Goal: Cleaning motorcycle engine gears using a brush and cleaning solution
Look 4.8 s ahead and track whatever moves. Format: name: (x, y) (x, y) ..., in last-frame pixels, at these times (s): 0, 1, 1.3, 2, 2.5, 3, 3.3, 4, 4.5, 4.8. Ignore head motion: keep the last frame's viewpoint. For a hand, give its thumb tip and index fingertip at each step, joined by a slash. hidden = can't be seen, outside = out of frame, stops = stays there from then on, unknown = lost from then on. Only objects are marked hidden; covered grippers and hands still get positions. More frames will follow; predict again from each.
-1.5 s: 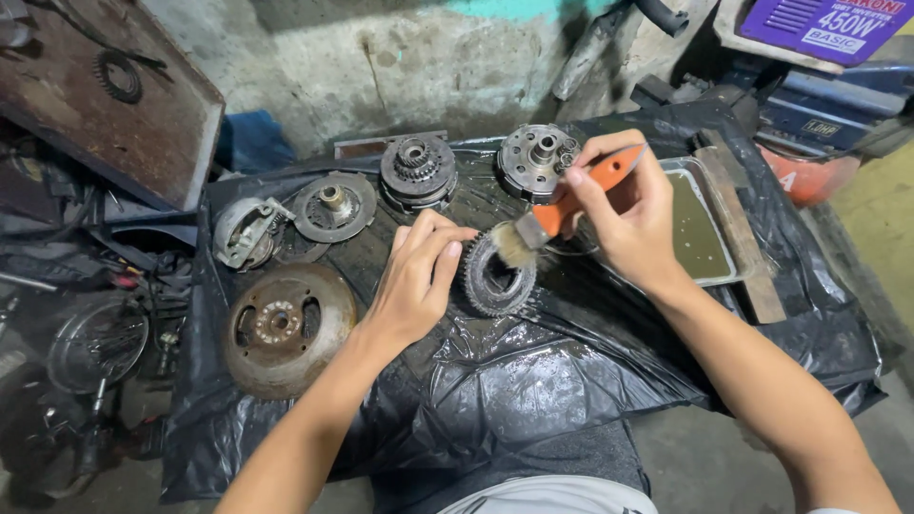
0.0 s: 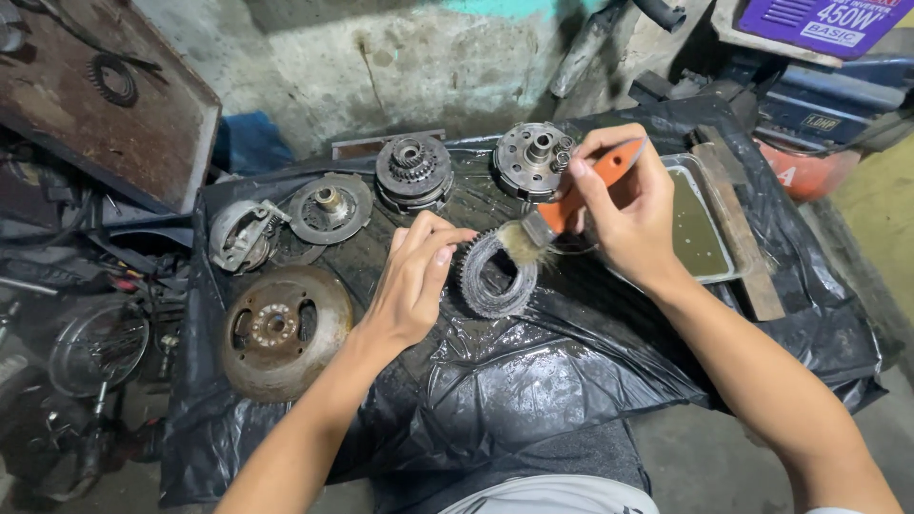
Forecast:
orange-handled paintbrush: (564, 206) (527, 238) (559, 237) (522, 261) (564, 205) (560, 237) (555, 208) (568, 203) (555, 238) (558, 207)
left hand: (440, 249)/(474, 237) (439, 251)/(478, 238) (442, 254)/(479, 239) (441, 251)/(478, 238) (441, 251)/(476, 240) (441, 251)/(476, 239) (441, 252)/(476, 241) (443, 252)/(475, 242) (452, 251)/(477, 241) (461, 254)/(476, 242)
right hand: (575, 162)/(579, 155) (529, 216)/(532, 201) (536, 201)/(532, 187) (512, 239)/(506, 220) (570, 166)/(575, 157) (538, 209)/(534, 196) (561, 174)/(567, 159) (565, 167)/(567, 157) (538, 206)/(533, 194) (563, 171)/(567, 160)

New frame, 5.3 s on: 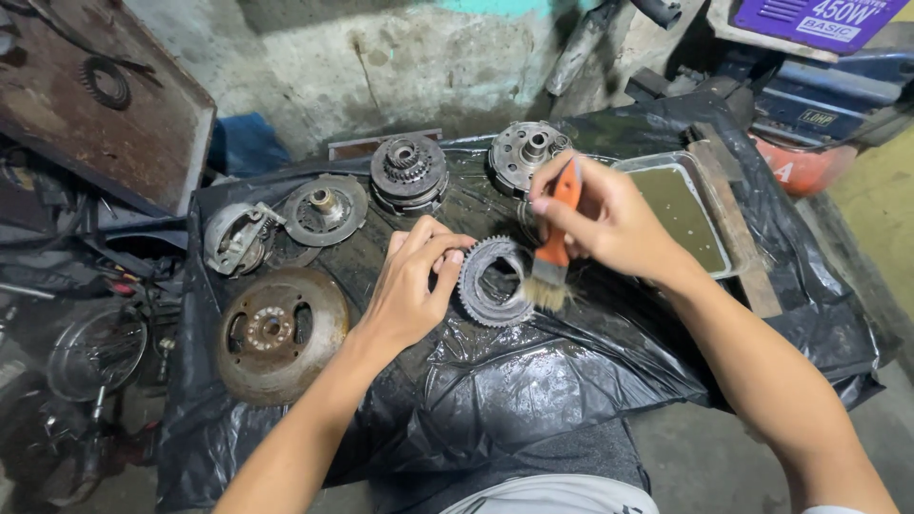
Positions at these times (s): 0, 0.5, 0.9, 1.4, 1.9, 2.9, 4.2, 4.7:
orange-handled paintbrush: (556, 237) (520, 252) (563, 206) (538, 257) (518, 240) (545, 256) (556, 218) (564, 218)
left hand: (459, 256)/(472, 245) (447, 250)/(473, 243) (445, 251)/(474, 245) (439, 254)/(475, 247) (436, 255)/(475, 250) (437, 257)/(477, 253) (472, 267)/(479, 256) (472, 267)/(477, 256)
right hand: (536, 203)/(530, 191) (518, 227)/(512, 211) (560, 168)/(561, 158) (518, 223)/(511, 209) (523, 214)/(524, 195) (522, 221)/(515, 209) (565, 176)/(557, 165) (564, 174)/(552, 167)

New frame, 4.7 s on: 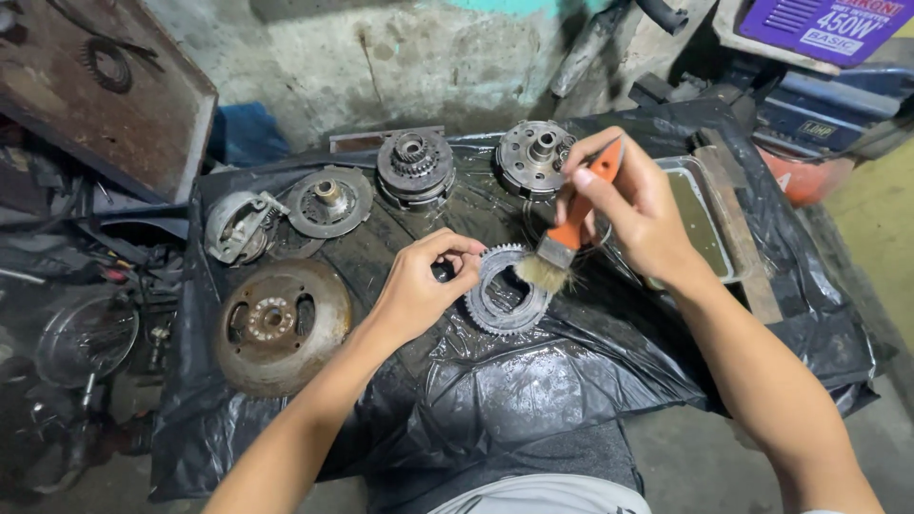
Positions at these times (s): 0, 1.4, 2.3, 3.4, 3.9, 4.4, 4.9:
orange-handled paintbrush: (574, 218) (573, 221) (547, 243) (554, 224) (557, 224) (546, 239) (555, 224)
toothed steel ring gear: (507, 288) (490, 277) (486, 279) (492, 280) stops
left hand: (478, 265)/(483, 255) (466, 252)/(461, 248) stops
right hand: (576, 174)/(564, 167) (571, 181)/(560, 177) (544, 198)/(534, 194) (563, 182)/(555, 176) (574, 179)/(567, 173) (556, 189)/(549, 186) (571, 180)/(564, 176)

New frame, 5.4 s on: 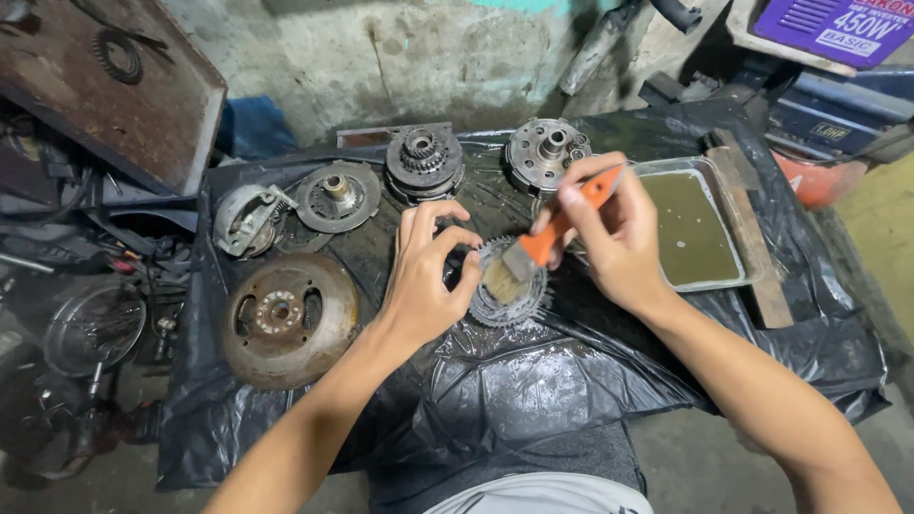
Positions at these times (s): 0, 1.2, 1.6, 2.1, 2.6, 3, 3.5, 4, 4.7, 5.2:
orange-handled paintbrush: (551, 234) (548, 244) (546, 249) (569, 229) (656, 159) (695, 136) (693, 138) (712, 140) (576, 214) (587, 205)
right hand: (567, 189)/(565, 183) (553, 197)/(546, 192) (548, 201)/(541, 193) (573, 183)/(565, 177) (681, 116)/(696, 102) (704, 95)/(720, 84) (704, 97)/(715, 90) (751, 79)/(754, 82) (606, 189)/(611, 167) (624, 191)/(631, 171)

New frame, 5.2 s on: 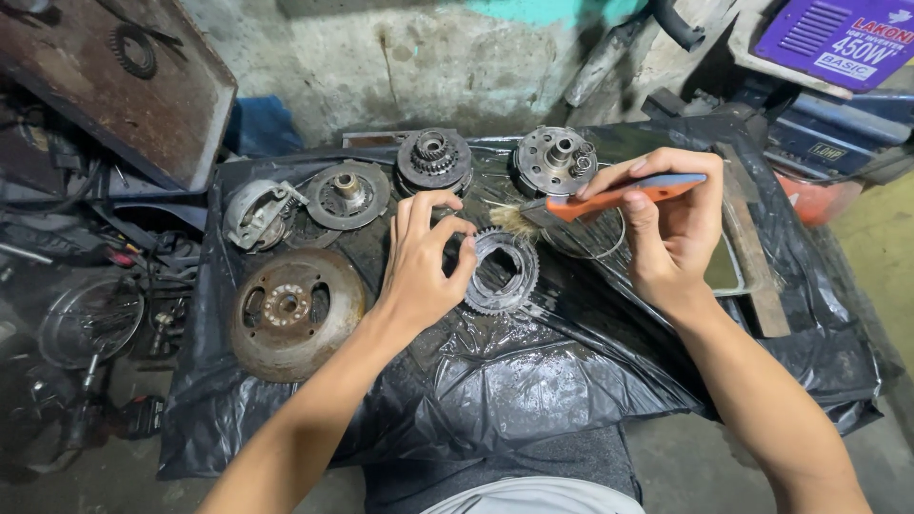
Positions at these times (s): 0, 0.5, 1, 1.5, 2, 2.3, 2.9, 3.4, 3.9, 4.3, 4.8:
orange-handled paintbrush: (597, 203) (600, 200) (600, 200) (558, 245) (564, 245) (521, 257) (581, 219) (553, 255) (558, 251) (577, 227) (625, 183)
toothed steel ring gear: (498, 270) (497, 270) (497, 270) (493, 271) (491, 272) (493, 272) (493, 274) (493, 276) (493, 281) (505, 288) (492, 245)
left hand: (470, 242)/(467, 241) (469, 242)/(466, 240) (469, 241)/(466, 239) (467, 243)/(461, 243) (458, 240)/(460, 243) (442, 228)/(467, 242) (443, 230)/(466, 248) (459, 253)/(465, 246) (469, 258)/(481, 241) (482, 274)/(480, 251) (474, 245)/(461, 244)
right hand: (633, 191)/(640, 172) (639, 188)/(645, 174) (643, 189)/(648, 173) (563, 216)/(561, 202) (562, 210)/(555, 195) (536, 229)/(535, 213) (604, 177)/(612, 170) (555, 219)/(556, 210) (564, 211)/(561, 201) (611, 168)/(609, 160) (670, 137)/(683, 139)

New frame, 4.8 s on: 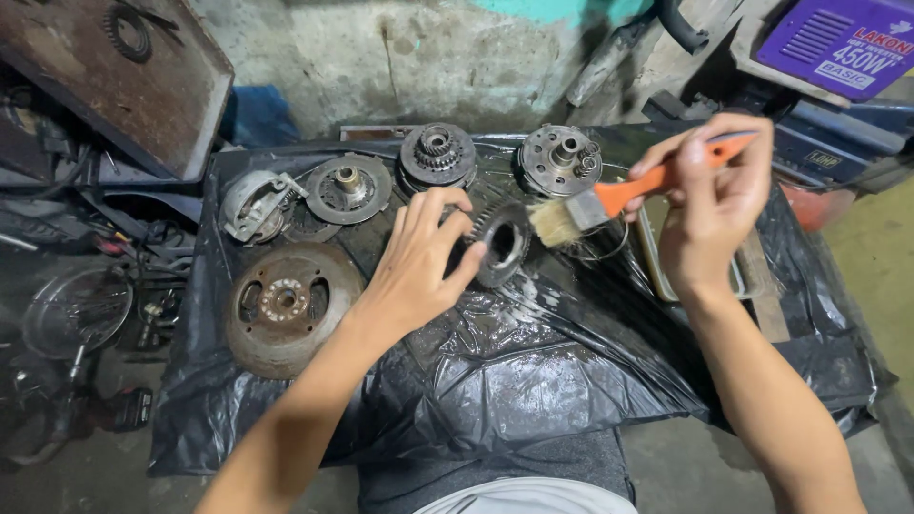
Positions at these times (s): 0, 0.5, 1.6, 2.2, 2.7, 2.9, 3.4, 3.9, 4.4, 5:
orange-handled paintbrush: (638, 186) (580, 217) (581, 198) (588, 210) (583, 215) (584, 213) (581, 220) (522, 264) (567, 216) (535, 268)
toothed steel ring gear: (498, 244) (493, 243) (492, 243) (489, 243) (487, 255) (480, 263) stops
left hand: (481, 245)/(467, 242) (469, 237)/(452, 241) (469, 239)/(451, 244) (458, 238)/(445, 243) (461, 240)/(450, 240) (456, 237)/(446, 237) (455, 236)/(449, 235) (451, 240)/(441, 243) stops
right hand: (687, 140)/(699, 142) (594, 192)/(599, 187) (612, 163)/(619, 158) (617, 177)/(624, 171) (614, 199)/(623, 191) (614, 200)/(623, 193) (603, 202)/(609, 194) (531, 245)/(538, 233) (588, 201)/(595, 193) (544, 242)/(545, 235)

